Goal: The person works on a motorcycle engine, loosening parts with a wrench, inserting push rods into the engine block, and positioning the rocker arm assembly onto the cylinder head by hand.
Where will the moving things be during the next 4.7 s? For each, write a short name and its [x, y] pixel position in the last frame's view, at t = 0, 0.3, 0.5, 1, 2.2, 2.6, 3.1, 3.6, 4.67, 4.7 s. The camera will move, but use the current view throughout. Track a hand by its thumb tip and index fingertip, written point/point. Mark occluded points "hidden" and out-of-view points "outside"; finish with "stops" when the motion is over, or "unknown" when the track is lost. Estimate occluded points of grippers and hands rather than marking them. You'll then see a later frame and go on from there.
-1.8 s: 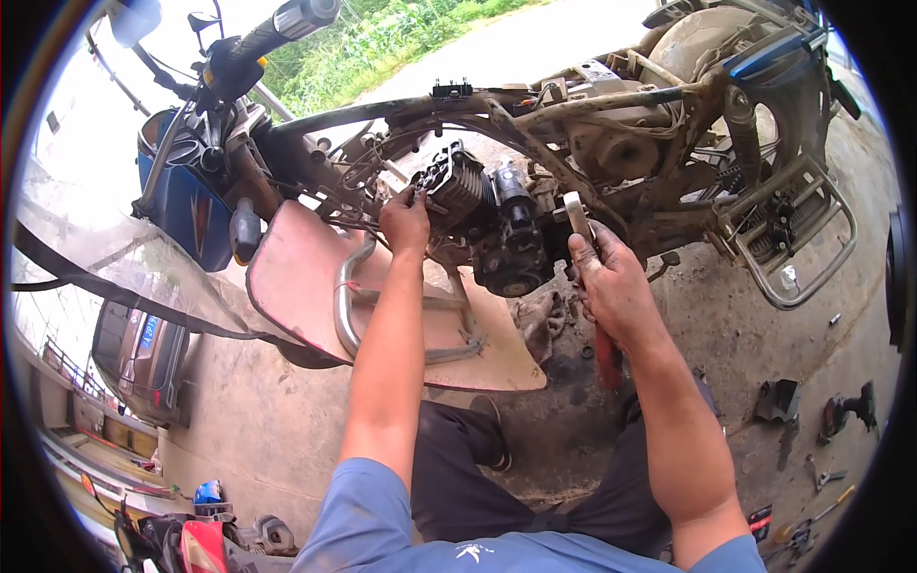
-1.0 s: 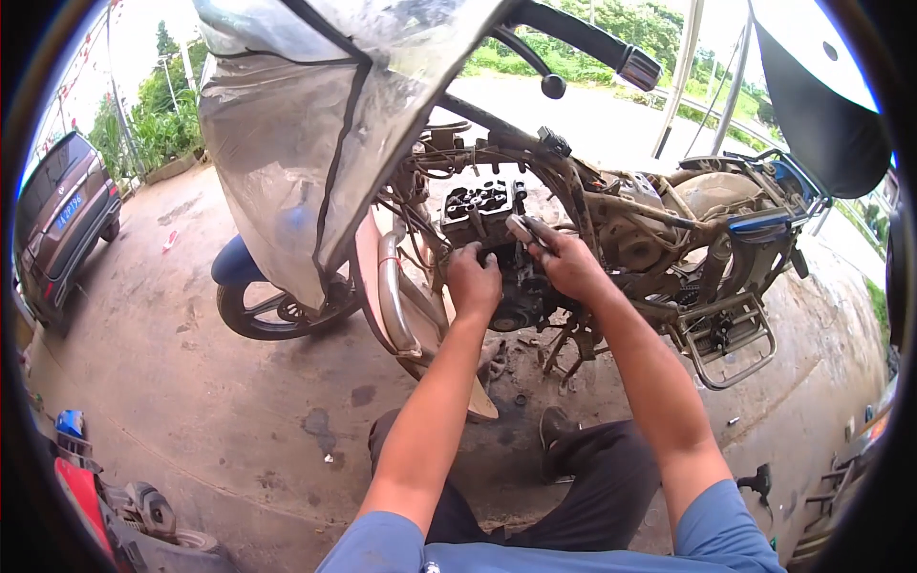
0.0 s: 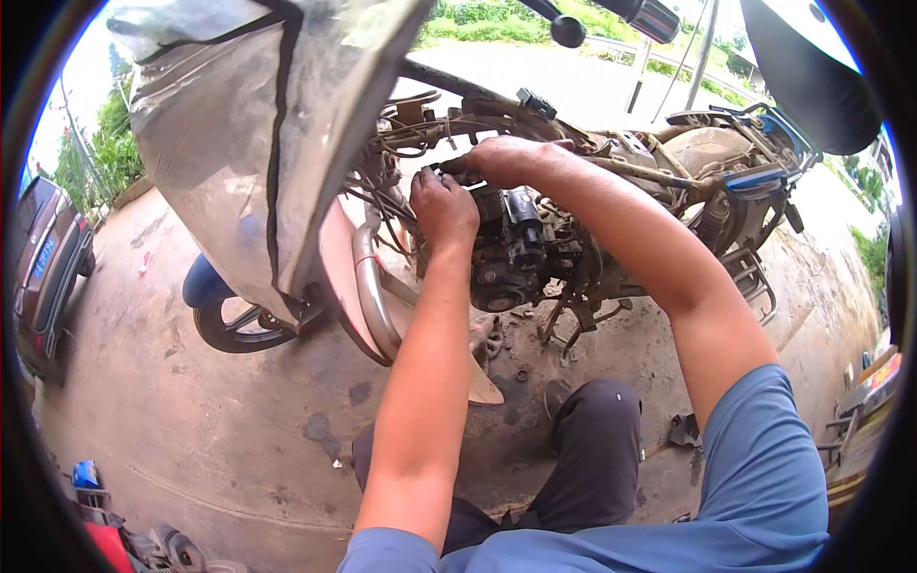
red-handled ratchet wrench: [461, 166] [481, 163] [503, 159] [507, 152] [509, 182] [517, 179] [426, 240] [523, 189] stops
left hand: [441, 176]/[428, 167] [444, 169]/[445, 158] [452, 169]/[443, 162] [452, 181]/[447, 166] [433, 188]/[441, 187] [451, 193]/[451, 180] [432, 193]/[448, 168] [446, 189]/[450, 186] [438, 193]/[441, 192] [439, 193]/[443, 191]
right hand: [480, 177]/[444, 176] [494, 168]/[471, 160] [527, 157]/[522, 150] [542, 143]/[532, 139] [525, 182]/[526, 176] [532, 176]/[532, 184] [400, 256]/[410, 261] [553, 202]/[556, 208] [530, 188]/[525, 199] [526, 191]/[520, 203]

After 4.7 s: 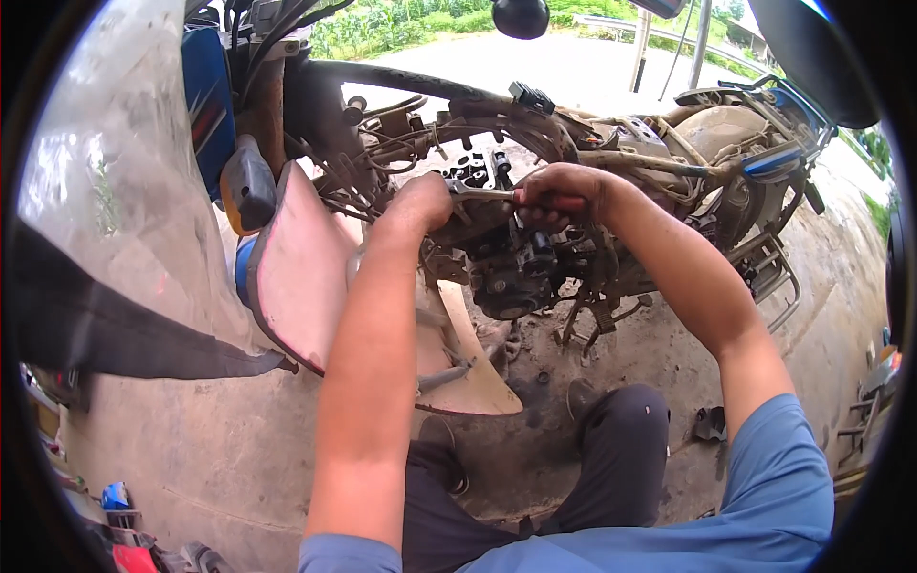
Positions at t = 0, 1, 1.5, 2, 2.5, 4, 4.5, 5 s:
red-handled ratchet wrench: [509, 196] [509, 201] [510, 209] [490, 228] [474, 249] [512, 205] [488, 235] [522, 169]
left hand: [428, 206]/[433, 203] [425, 204]/[437, 201] [463, 184]/[453, 199] [469, 187]/[443, 191] [469, 189]/[444, 181] [466, 177]/[450, 188] [470, 177]/[453, 190] [457, 169]/[441, 192]
right hand: [519, 198]/[514, 211] [517, 208]/[522, 192] [514, 218]/[511, 221] [492, 230]/[491, 238] [461, 267]/[463, 263] [516, 207]/[514, 217] [486, 239]/[483, 246] [563, 165]/[550, 150]

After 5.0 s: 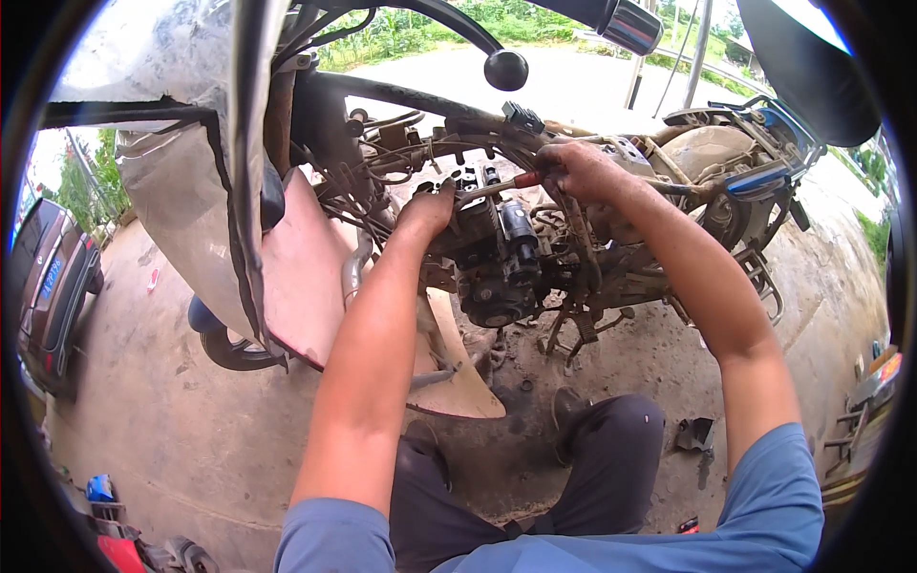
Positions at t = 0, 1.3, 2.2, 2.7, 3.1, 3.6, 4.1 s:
red-handled ratchet wrench: [512, 183] [496, 235] [504, 208] [506, 212] [521, 233] [499, 231] [600, 316]
left hand: [450, 181]/[434, 202] [468, 187]/[449, 203] [457, 189]/[428, 206] [462, 192]/[440, 204] [466, 191]/[444, 201] [461, 190]/[439, 196] [556, 252]/[535, 260]
right hand: [551, 181]/[539, 166] [496, 229]/[498, 242] [516, 223]/[526, 226] [507, 216]/[513, 221] [508, 225]/[512, 232] [497, 238]/[501, 249] [598, 342]/[602, 342]

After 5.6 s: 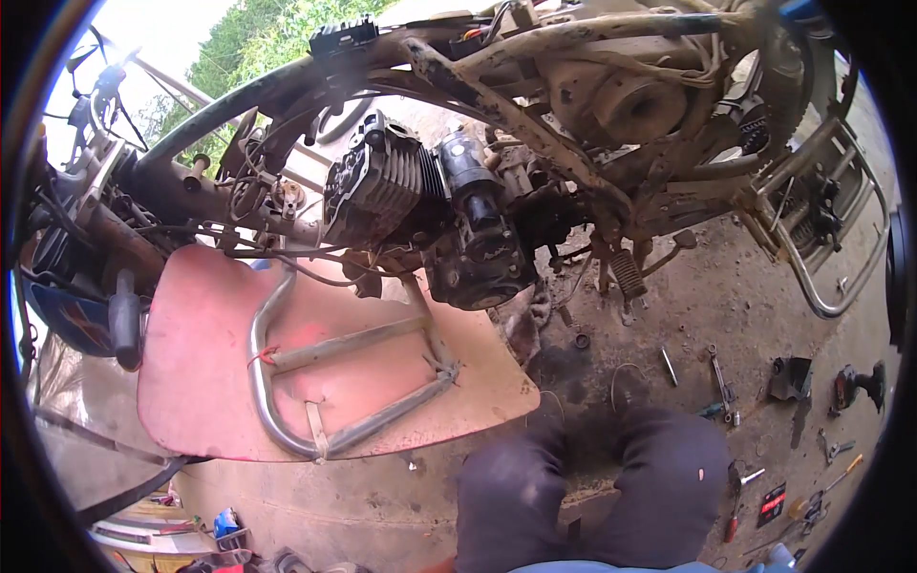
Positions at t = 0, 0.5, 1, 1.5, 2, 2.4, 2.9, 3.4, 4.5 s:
thin steel push rod: hidden hidden hidden hidden hidden [767, 222] [612, 373] [579, 358] [578, 370]
left hand: [467, 521]/[469, 520] [463, 500]/[470, 501] [275, 499]/[265, 477] [528, 418]/[524, 395] [522, 427]/[512, 403] [538, 415]/[532, 392] [601, 381]/[594, 375] [565, 371]/[562, 362] [570, 384]/[562, 377]
right hand: [644, 503]/[643, 504] [668, 490]/[666, 486] [824, 345]/[832, 316] [823, 206]/[845, 178] [792, 222]/[785, 188] [787, 264]/[770, 238] [796, 199]/[781, 185] [821, 97]/[816, 127] [786, 166]/[764, 154]

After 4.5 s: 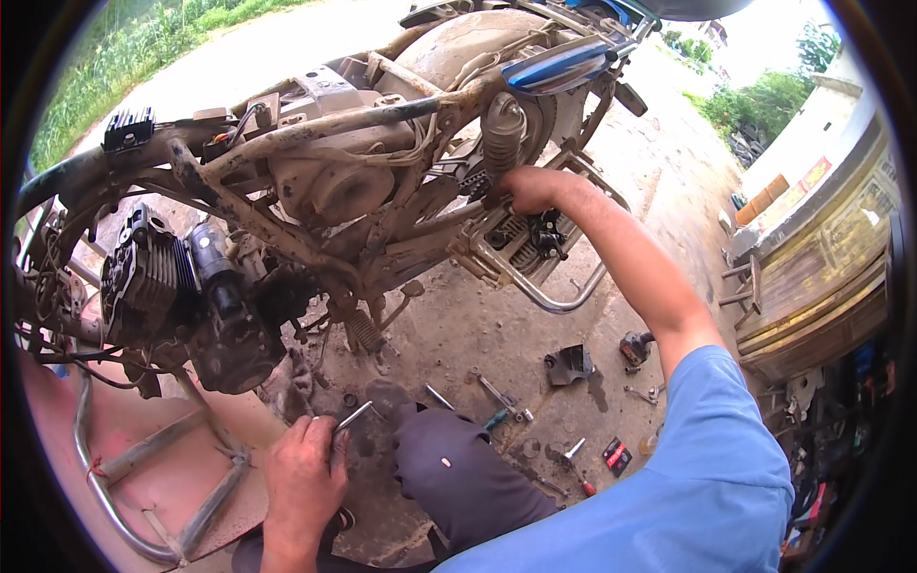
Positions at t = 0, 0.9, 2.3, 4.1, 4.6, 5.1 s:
thin steel push rod: [345, 423] [348, 399] hidden hidden hidden hidden
left hand: [344, 436]/[334, 432] [352, 414]/[343, 406] [489, 212]/[481, 198] [490, 228]/[498, 199] stops
right hand: [513, 205]/[491, 199] [601, 259]/[598, 271] [574, 294]/[558, 310] [569, 176]/[562, 184] [568, 178]/[565, 188] [562, 174]/[557, 180]

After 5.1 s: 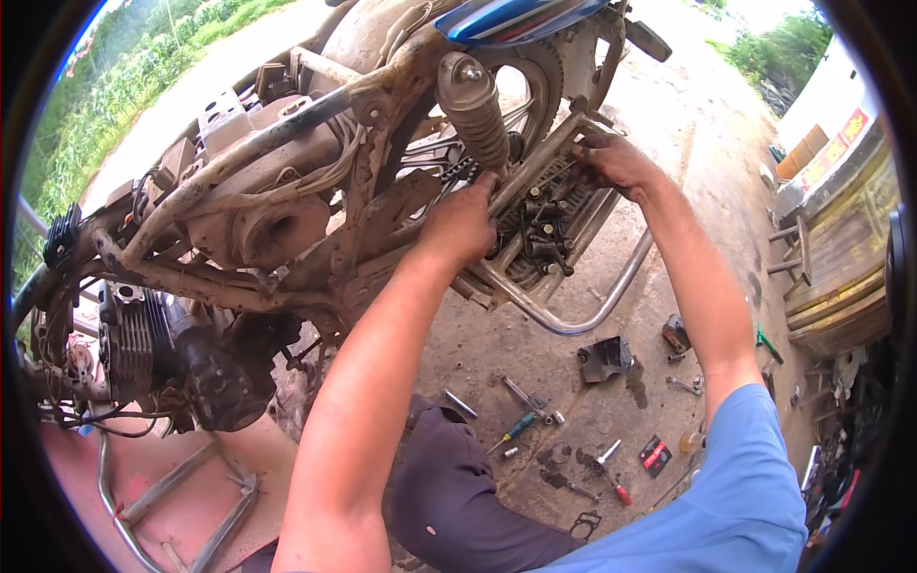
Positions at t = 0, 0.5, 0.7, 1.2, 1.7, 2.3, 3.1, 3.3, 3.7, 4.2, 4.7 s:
thin steel push rod: [553, 173] [555, 173] [554, 175] [559, 172] [623, 219] [451, 200] hidden hidden hidden hidden hidden
black rocker arm assembly: [545, 231] [545, 231] [545, 231] [545, 231] [545, 231] [534, 233] [572, 185] [572, 181] [574, 189] stops
left hand: [484, 223]/[493, 181] [488, 218]/[486, 186] [478, 220]/[484, 178] [484, 226]/[497, 208] [476, 242]/[493, 227] [465, 209]/[472, 195] [375, 461]/[381, 447] [376, 462]/[381, 447] [374, 461]/[378, 444] [370, 465]/[372, 448] [368, 465]/[367, 449]
right hand: [571, 144]/[567, 152] [576, 149]/[571, 153] [573, 152]/[570, 161] [586, 146]/[580, 147] [654, 196]/[645, 189] [521, 215]/[547, 163] [562, 190]/[579, 156] [566, 187]/[582, 150] [501, 244]/[483, 228] [503, 240]/[488, 212] [511, 228]/[502, 197]

